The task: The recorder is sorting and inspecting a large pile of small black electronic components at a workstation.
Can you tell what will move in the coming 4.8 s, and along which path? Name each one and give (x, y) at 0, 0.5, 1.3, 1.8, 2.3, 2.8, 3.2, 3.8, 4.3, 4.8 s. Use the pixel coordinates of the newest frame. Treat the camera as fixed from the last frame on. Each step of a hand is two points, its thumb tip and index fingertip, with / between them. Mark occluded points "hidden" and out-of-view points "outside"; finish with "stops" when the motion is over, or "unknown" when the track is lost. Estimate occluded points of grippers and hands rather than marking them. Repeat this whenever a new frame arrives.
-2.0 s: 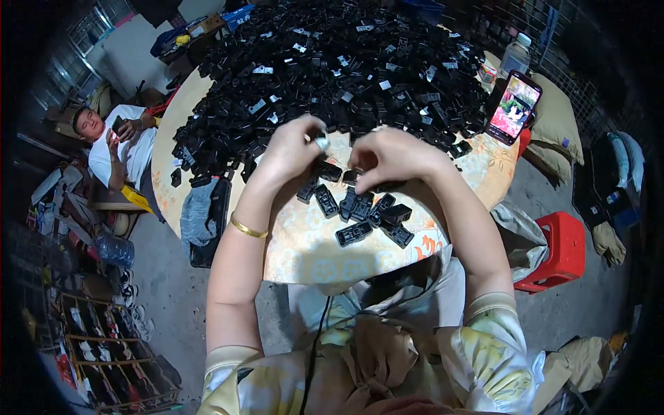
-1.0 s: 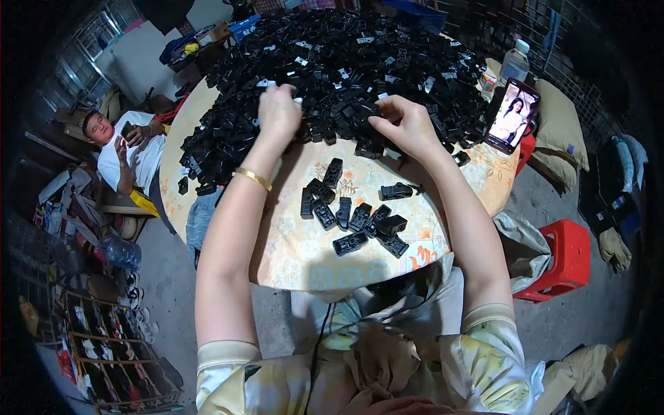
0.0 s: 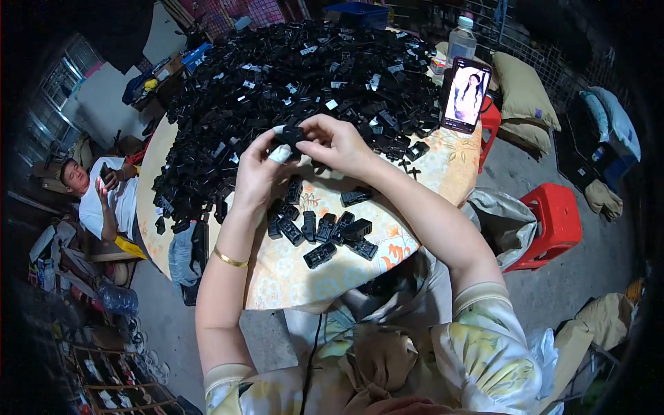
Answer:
black plastic toy car part: (292, 136) (289, 146) (286, 168) (290, 142) (279, 140) (326, 200) (322, 195) stops
left hand: (287, 145)/(285, 128) (286, 159)/(292, 141) (280, 154)/(290, 157) (286, 151)/(288, 144) (289, 145)/(284, 132) (305, 178)/(306, 166) (223, 145)/(213, 136) (272, 135)/(283, 133) (288, 146)/(292, 128) (289, 144)/(285, 125)
right hand: (302, 146)/(301, 129) (300, 151)/(295, 134) (303, 169)/(288, 151) (301, 153)/(297, 138) (303, 148)/(302, 127) (334, 166)/(332, 156) (324, 156)/(327, 147) (314, 127)/(309, 97) (304, 144)/(303, 125) (303, 145)/(304, 124)

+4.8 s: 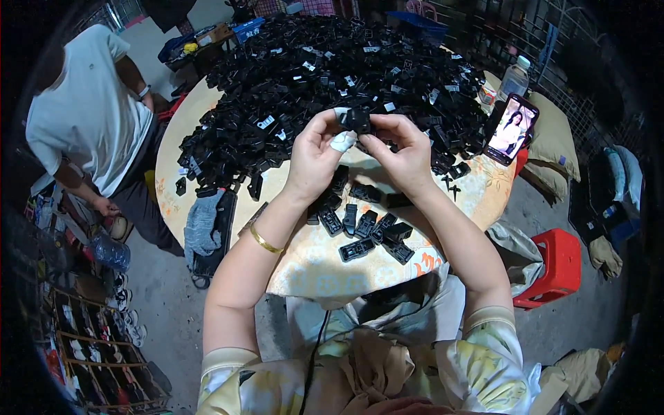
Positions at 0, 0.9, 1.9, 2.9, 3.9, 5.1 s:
black plastic toy car part: (356, 120) (355, 125) (360, 201) stops
black plastic toy car part: hidden hidden (351, 137) (358, 130) (352, 125) (340, 131)
left hand: (352, 134)/(350, 115) (354, 142)/(351, 119) (346, 148)/(351, 134) (348, 136)/(355, 130) (336, 125)/(337, 114) (344, 136)/(340, 118)
right hand: (363, 138)/(369, 118) (374, 129)/(371, 116) (365, 145)/(362, 131) (369, 135)/(367, 102) (365, 135)/(364, 110) (354, 147)/(353, 127)

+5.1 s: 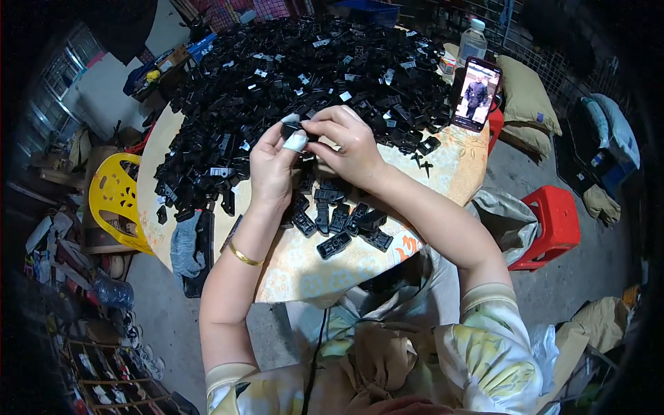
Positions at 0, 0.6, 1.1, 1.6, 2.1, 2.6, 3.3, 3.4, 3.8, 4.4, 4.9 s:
black plastic toy car part: (295, 131) (282, 192) (280, 192) (278, 192) (278, 192) (278, 192) (278, 192) (278, 192) (278, 192) (278, 192) hidden
black plastic toy car part: hidden hidden hidden hidden (312, 132) (301, 133) (332, 158) (343, 179) (344, 214) stops
left hand: (302, 134)/(296, 117) (281, 183)/(286, 173) (298, 113)/(296, 110) (298, 106)/(291, 95) (315, 144)/(310, 130) (303, 143)/(297, 128) (329, 165)/(328, 145) (338, 182)/(339, 162) (300, 139)/(302, 128) (295, 106)/(292, 98) (315, 121)/(312, 107)
right hand: (313, 144)/(308, 124) (336, 145)/(337, 131) (337, 143)/(339, 135) (335, 139)/(334, 130) (313, 134)/(329, 125) (311, 141)/(310, 122) (358, 86)/(359, 78) (365, 85)/(366, 78) (355, 121)/(352, 105) (355, 92)/(356, 74) (328, 122)/(323, 100)

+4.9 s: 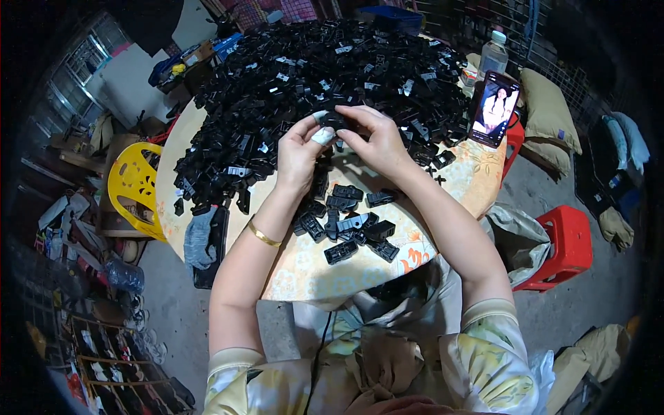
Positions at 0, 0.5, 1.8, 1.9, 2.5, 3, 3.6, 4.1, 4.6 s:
black plastic toy car part: (332, 122) (324, 132) (356, 210) stops
black plastic toy car part: hidden hidden hidden (361, 102) (320, 150) (320, 162) (324, 153) (328, 147) (323, 138)
left hand: (330, 129)/(328, 115) (321, 130)/(319, 114) (355, 119)/(346, 110) (351, 120)/(347, 108) (315, 137)/(315, 117) (313, 139)/(320, 138) (314, 142)/(323, 133) (329, 149)/(326, 130) (307, 134)/(322, 127)
right hand: (343, 131)/(339, 109) (331, 141)/(324, 115) (376, 109)/(373, 93) (369, 109)/(365, 96) (334, 160)/(324, 154) (327, 163)/(321, 150) (335, 153)/(331, 142) (334, 146)/(331, 139) (332, 144)/(332, 138)

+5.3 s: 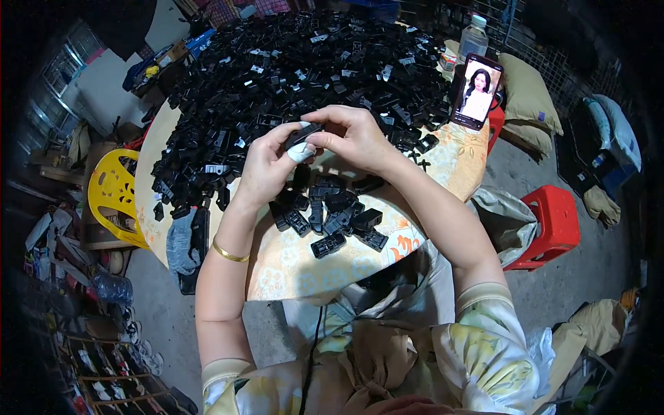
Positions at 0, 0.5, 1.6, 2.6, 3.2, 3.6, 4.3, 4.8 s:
black plastic toy car part: (303, 136) (341, 201) (342, 231) stops
black plastic toy car part: hidden hidden (295, 124) (299, 137) (266, 211) stops
black plastic toy car part: hidden hidden hidden hidden hidden hidden (264, 113) (289, 129)
left hand: (312, 146)/(310, 130) (330, 192)/(338, 176) (292, 130)/(296, 121) (292, 132)/(295, 119) (277, 192)/(274, 183) (287, 136)/(296, 120) (278, 113)/(272, 106) (289, 138)/(289, 120)
right hand: (311, 139)/(305, 120) (339, 120)/(336, 111) (309, 139)/(303, 114) (301, 144)/(294, 119) (330, 130)/(314, 115) (332, 133)/(333, 129) (326, 129)/(328, 117) (303, 139)/(304, 121)

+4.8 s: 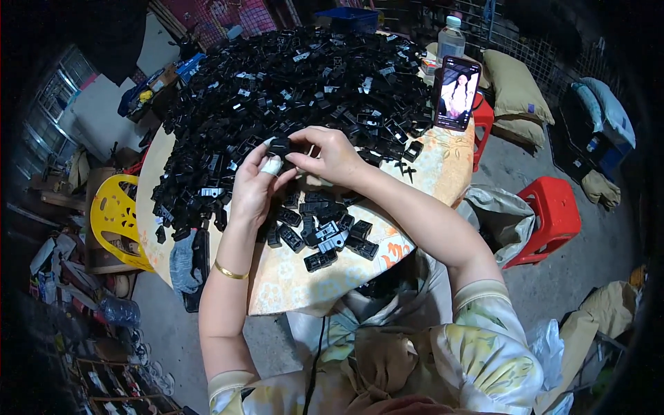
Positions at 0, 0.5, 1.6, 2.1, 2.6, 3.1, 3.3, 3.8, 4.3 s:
black plastic toy car part: hidden hidden (260, 172) (273, 152) (289, 148) (288, 143) (286, 142) (285, 144) (282, 151)
left hand: (278, 158)/(277, 140) (283, 156)/(274, 141) (266, 181)/(254, 173) (268, 149)/(268, 141) (277, 151)/(291, 152) (291, 155)/(284, 142) (288, 154)/(279, 139) (286, 156)/(279, 140) (284, 150)/(281, 135)
right hand: (292, 157)/(291, 140) (292, 162)/(285, 145) (302, 163)/(289, 148) (296, 157)/(286, 145) (300, 146)/(286, 138) (301, 141)/(289, 131) (301, 142)/(288, 130) (303, 141)/(291, 129) (297, 152)/(279, 137)

